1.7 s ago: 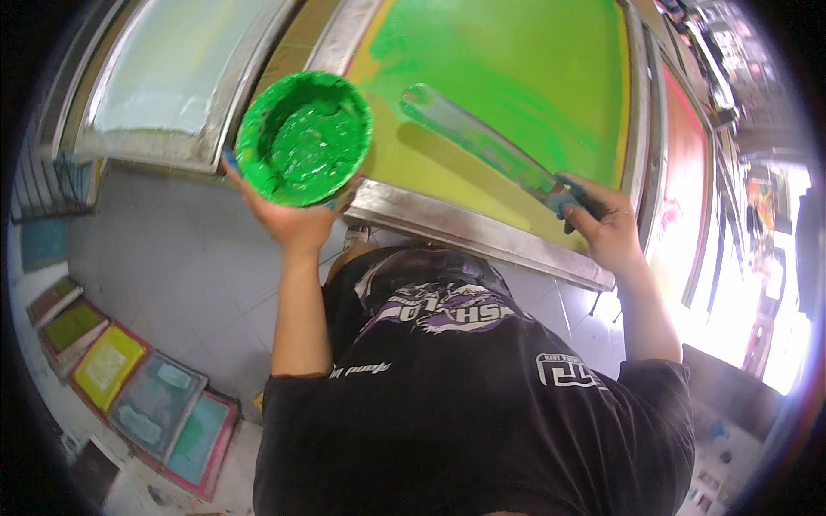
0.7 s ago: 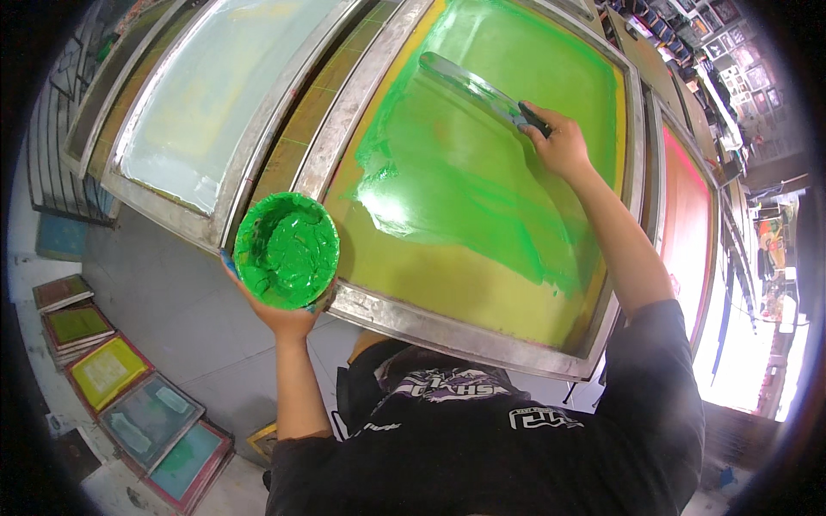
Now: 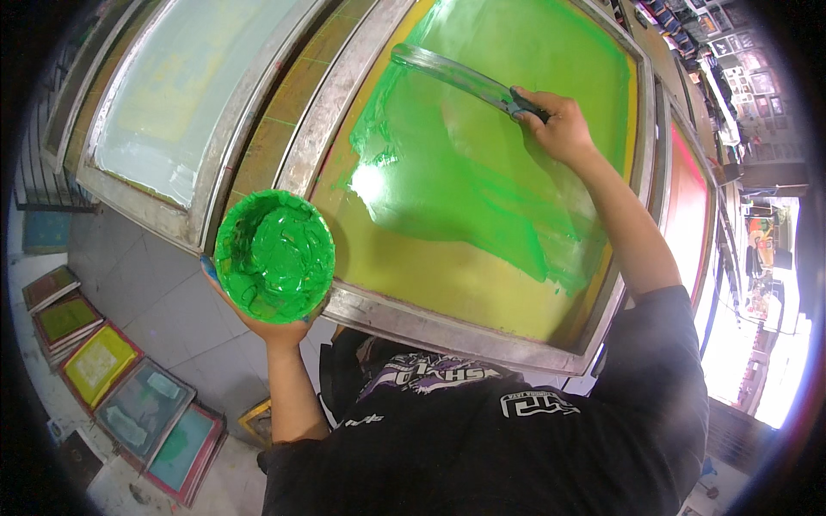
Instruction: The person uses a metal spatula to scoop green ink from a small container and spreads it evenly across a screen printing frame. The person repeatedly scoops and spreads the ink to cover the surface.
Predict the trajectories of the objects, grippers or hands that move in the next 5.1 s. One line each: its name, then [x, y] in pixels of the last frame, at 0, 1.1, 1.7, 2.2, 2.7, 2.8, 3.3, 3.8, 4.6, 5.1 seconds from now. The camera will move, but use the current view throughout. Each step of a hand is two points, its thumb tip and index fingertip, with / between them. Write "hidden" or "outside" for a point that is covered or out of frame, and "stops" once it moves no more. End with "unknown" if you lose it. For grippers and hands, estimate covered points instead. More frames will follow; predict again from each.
green ink container: [275, 257] [271, 260] [268, 259] [269, 253] [270, 248] [271, 244] [266, 240] [240, 227] [371, 299] [371, 314]
long metal spatula: [478, 85] [467, 119] [452, 114] [480, 150] [490, 146] [489, 145] [577, 174] [642, 217] [573, 251] [632, 347]
right hand: [519, 114]/[512, 90] [525, 133]/[504, 108] [511, 113]/[481, 93] [524, 130]/[489, 123] [552, 151]/[517, 124] [554, 158]/[522, 129] [612, 229]/[608, 194] [643, 269]/[646, 241] [563, 284]/[551, 263] [593, 372]/[606, 361]

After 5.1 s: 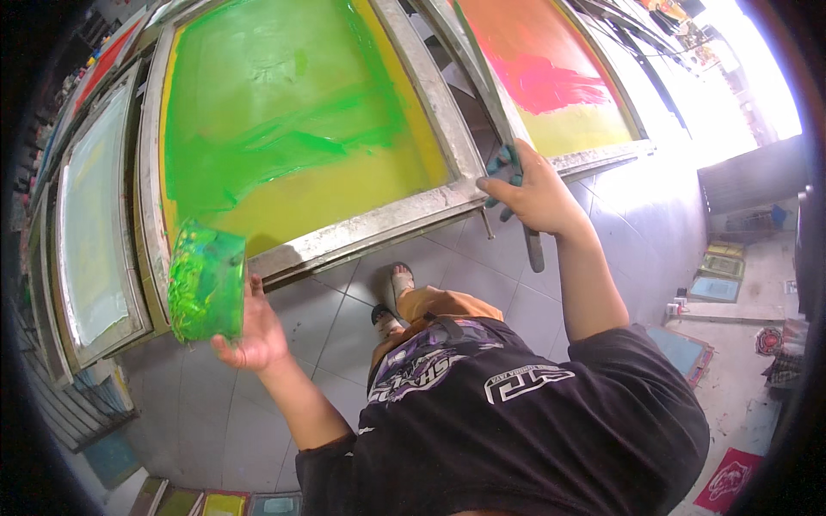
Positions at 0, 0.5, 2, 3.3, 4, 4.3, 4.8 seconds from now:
green ink container: [208, 283] [218, 354] [306, 340] [362, 392] [370, 401] [370, 397] [367, 393]
long metal spatula: [503, 129] [452, 160] [224, 89] [235, 108] [269, 94] [289, 93] [333, 88]
left hand: [212, 339]/[204, 281] [226, 397]/[211, 345] [335, 388]/[290, 354] [406, 428]/[350, 412] [424, 438]/[356, 419] [422, 437]/[355, 416] [417, 429]/[351, 409]
right hand: [483, 187]/[500, 169] [476, 226]/[484, 201] [244, 69]/[237, 62] [238, 94]/[244, 73] [272, 77]/[275, 59] [291, 73]/[291, 56] [333, 64]/[329, 46]

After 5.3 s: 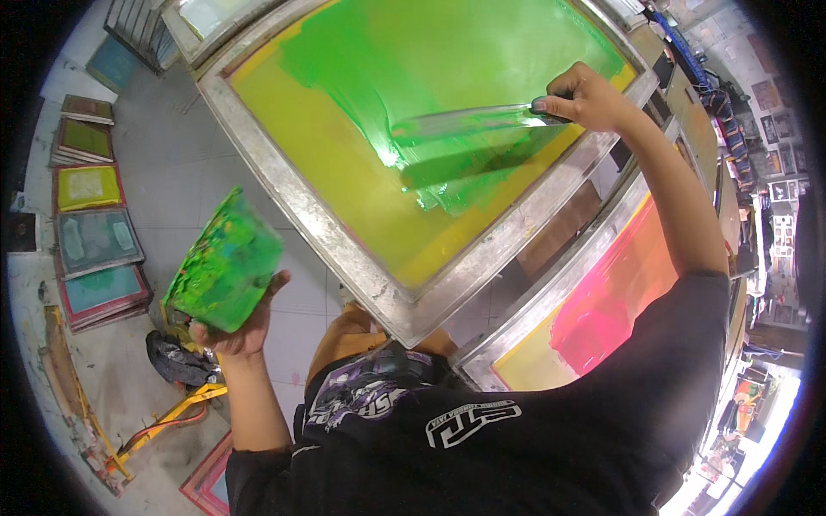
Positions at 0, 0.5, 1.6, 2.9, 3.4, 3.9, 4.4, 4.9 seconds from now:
green ink container: [225, 263] [306, 185] [269, 221] [282, 214] [282, 214] [285, 211] [300, 185] [305, 180]
long metal spatula: [503, 117] [410, 92] [400, 210] [367, 224] [408, 269] [467, 277] [396, 224] [304, 202]
left hand: [193, 328]/[207, 239] [290, 256]/[279, 147] [297, 267]/[225, 193] [331, 254]/[223, 198] [331, 255]/[222, 197] [333, 251]/[224, 196] [340, 222]/[239, 173] [350, 220]/[243, 176]
right hand: [535, 106]/[565, 114] [508, 141]/[520, 124] [470, 241]/[469, 214] [399, 275]/[414, 245] [443, 325]/[453, 295] [481, 361]/[489, 326] [419, 299]/[419, 276] [362, 284]/[341, 248]

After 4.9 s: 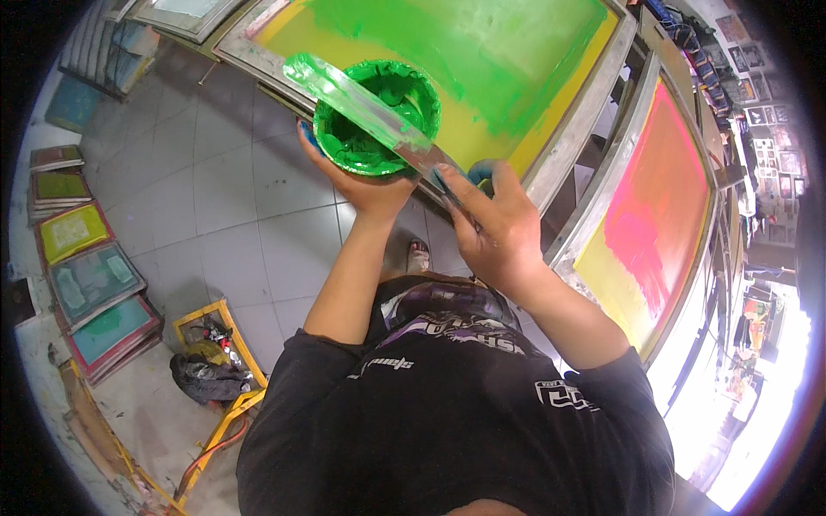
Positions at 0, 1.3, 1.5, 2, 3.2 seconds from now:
long metal spatula: [394, 133] [459, 200] [475, 212] [501, 215] [603, 163]
right hand: [463, 204]/[446, 169] [521, 292]/[501, 241] [543, 298]/[523, 253] [585, 296]/[561, 259] [622, 211]/[611, 194]

